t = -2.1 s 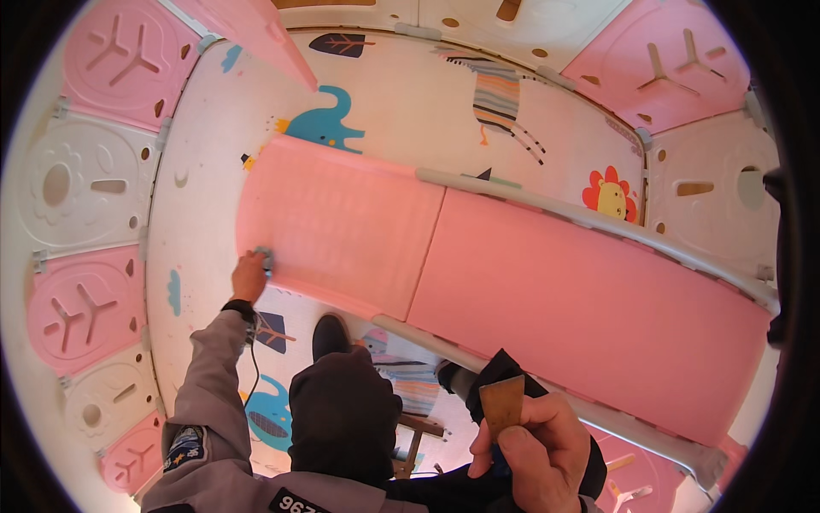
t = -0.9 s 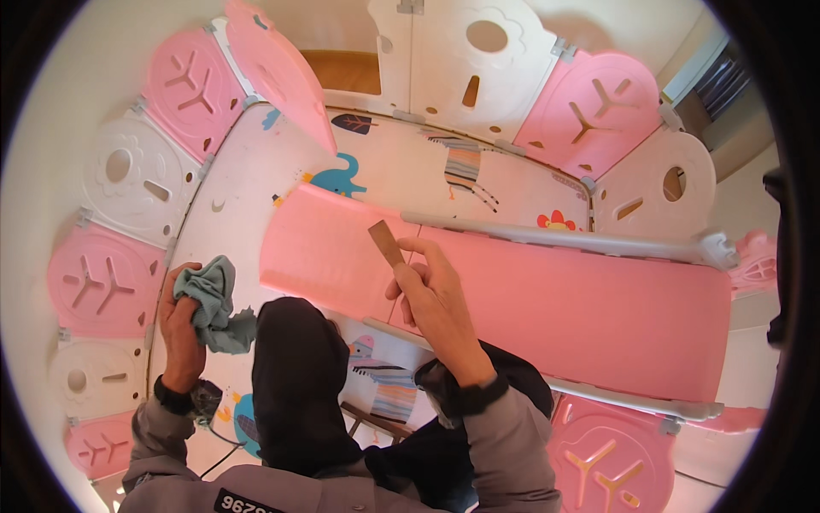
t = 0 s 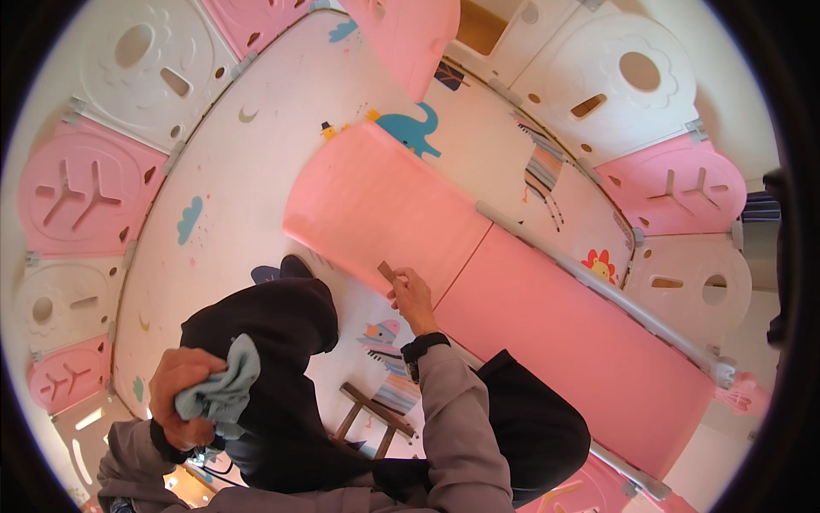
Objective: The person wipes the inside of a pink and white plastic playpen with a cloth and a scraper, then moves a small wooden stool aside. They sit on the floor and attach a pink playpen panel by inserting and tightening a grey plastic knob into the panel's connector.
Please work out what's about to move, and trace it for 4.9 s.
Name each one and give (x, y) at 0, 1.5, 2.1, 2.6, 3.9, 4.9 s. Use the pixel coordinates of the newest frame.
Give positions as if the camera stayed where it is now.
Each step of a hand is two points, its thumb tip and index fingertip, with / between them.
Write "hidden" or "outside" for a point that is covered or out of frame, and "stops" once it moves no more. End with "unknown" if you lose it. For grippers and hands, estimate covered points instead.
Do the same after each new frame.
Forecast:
blue-grey cloth: (223, 389) (217, 396) (219, 398) (228, 386) (439, 280) (368, 188)
metal scraper with blue handle: (389, 276) (387, 273) (385, 272) (441, 242) (603, 357) (567, 352)
left hand: (210, 411)/(200, 370) (215, 440)/(189, 387) (216, 446)/(191, 389) (214, 410)/(201, 369) (428, 282)/(436, 268) (352, 190)/(360, 183)
right hand: (395, 279)/(394, 273) (393, 277)/(391, 272) (393, 276)/(392, 272) (446, 253)/(446, 246) (604, 380)/(609, 352) (570, 369)/(571, 343)

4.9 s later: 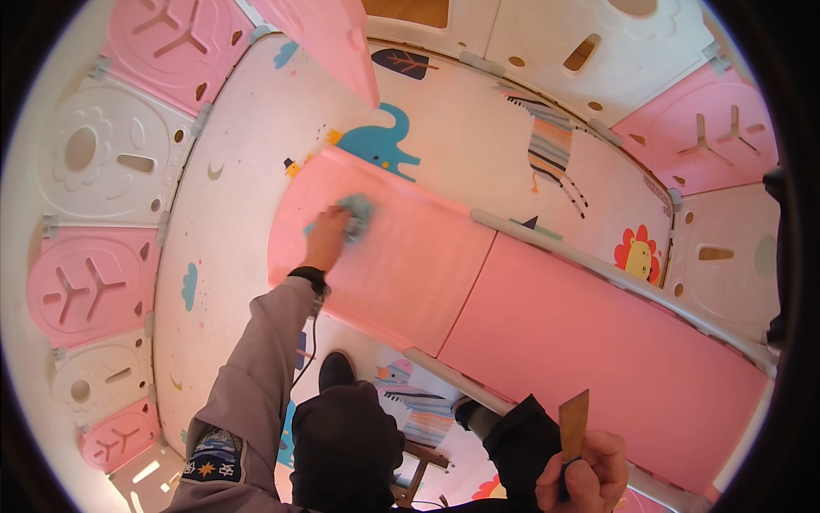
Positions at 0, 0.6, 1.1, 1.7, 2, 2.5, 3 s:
blue-grey cloth: (351, 218) (277, 339) (229, 402) (182, 471) (177, 503) (213, 470) (214, 478)
metal scraper with blue handle: (573, 439) (513, 411) (320, 435) (241, 487) (336, 428) (268, 238) (323, 226)
left hand: (333, 225)/(342, 215) (262, 337)/(264, 324) (212, 395)/(217, 377) (161, 467)/(160, 444) (155, 503)/(144, 482) (213, 484)/(187, 464) (207, 501)/(192, 480)
right hand: (573, 464)/(582, 424) (524, 451)/(531, 406) (343, 477)/(335, 447) (265, 503)/(248, 489) (346, 457)/(350, 420) (277, 253)/(288, 235) (323, 237)/(328, 225)

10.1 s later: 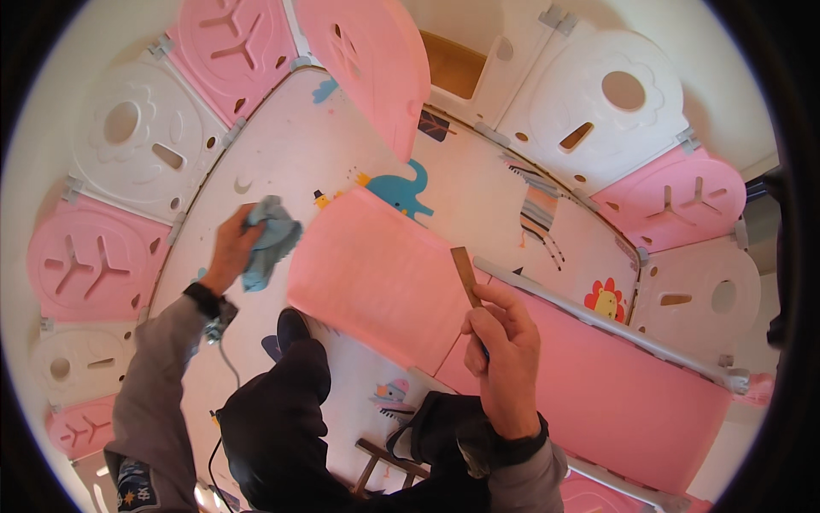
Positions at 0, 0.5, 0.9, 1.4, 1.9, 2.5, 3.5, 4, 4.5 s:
blue-grey cloth: (269, 239) (366, 256) (284, 210) (304, 211) (326, 256) (385, 394) (278, 311) (256, 333) (262, 337)
metal scraper with blue handle: (470, 290) (508, 299) (526, 302) (516, 298) (475, 300) (352, 355) (234, 267) (225, 298) (253, 363)
small wooden stool with woven seat: (386, 469) (386, 469) (386, 469) (386, 469) (386, 469) (386, 469) (386, 469) (414, 479) (359, 471)
left hand: (262, 225)/(264, 210) (347, 258)/(360, 248) (279, 221)/(282, 205) (298, 218)/(301, 206) (313, 254)/(326, 241) (379, 376)/(396, 369) (261, 281)/(270, 283) (249, 314)/(249, 310) (243, 358)/(246, 351)
right hand: (478, 313)/(476, 290) (511, 324)/(514, 305) (524, 324)/(527, 306) (516, 321)/(518, 301) (481, 331)/(482, 311) (406, 387)/(402, 359) (408, 501)/(405, 489) (392, 498)/(387, 487) outside

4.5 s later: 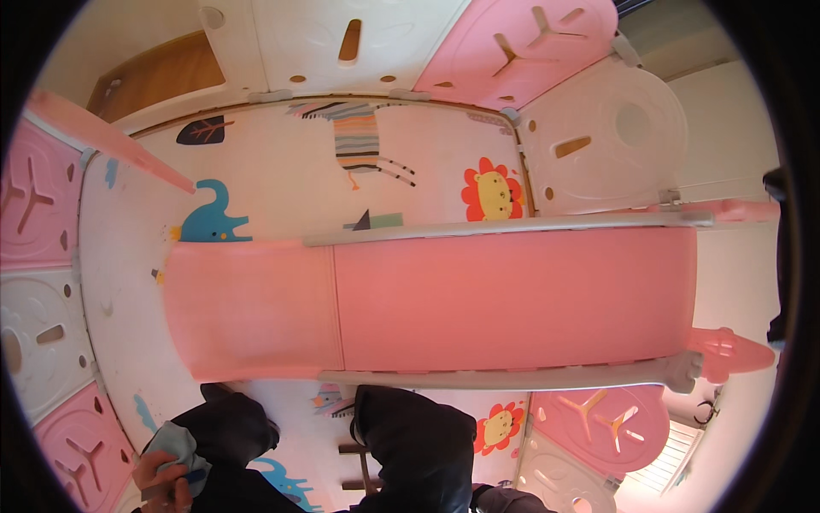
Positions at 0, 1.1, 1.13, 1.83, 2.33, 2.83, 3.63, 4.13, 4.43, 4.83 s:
blue-grey cloth: (177, 455) (219, 504) (223, 506) hidden hidden hidden hidden hidden hidden hidden
small wooden stool with woven seat: (361, 469) outside outside (540, 474) hidden hidden hidden hidden hidden hidden
left hand: (179, 481)/(177, 472) (224, 509)/(219, 505) (227, 511)/(222, 506) unknown
right hand: (439, 490)/(433, 485) outside outside outside/(592, 493) unknown

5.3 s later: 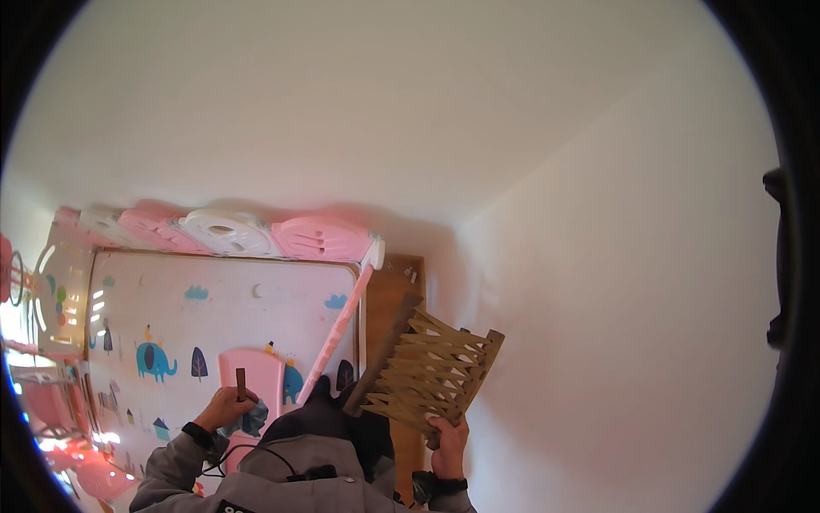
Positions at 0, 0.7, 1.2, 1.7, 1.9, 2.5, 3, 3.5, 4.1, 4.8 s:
blue-grey cloth: (252, 418) (292, 433) (285, 422) (294, 459) (300, 470) outside outside outside outside outside
metal scraper with blue handle: (241, 385) (266, 407) (250, 408) (250, 440) (255, 451) hidden hidden hidden hidden hidden
small wooden stool with woven seat: (424, 372) (406, 317) (349, 320) (270, 369) (259, 393) (277, 462) outside outside outside outside
pink playpen gate panel: (336, 333) (336, 333) (336, 333) (336, 333) (336, 333) (336, 333) (324, 336) (321, 340) (315, 348) (324, 330)
left hand: (251, 405)/(254, 401) (284, 422)/(286, 419) (276, 416)/(277, 410) (271, 435)/(274, 423) (276, 447)/(276, 433) (318, 504)/(307, 494) outside outside outside outside
right hand: (433, 419)/(441, 403) (437, 363)/(439, 344) (401, 355)/(399, 336) (323, 363)/(313, 348) (311, 382)/(300, 367) (314, 422)/(296, 422) (332, 342)/(319, 334) (334, 333)/(328, 331) (345, 313)/(331, 314) (381, 304)/(371, 303)

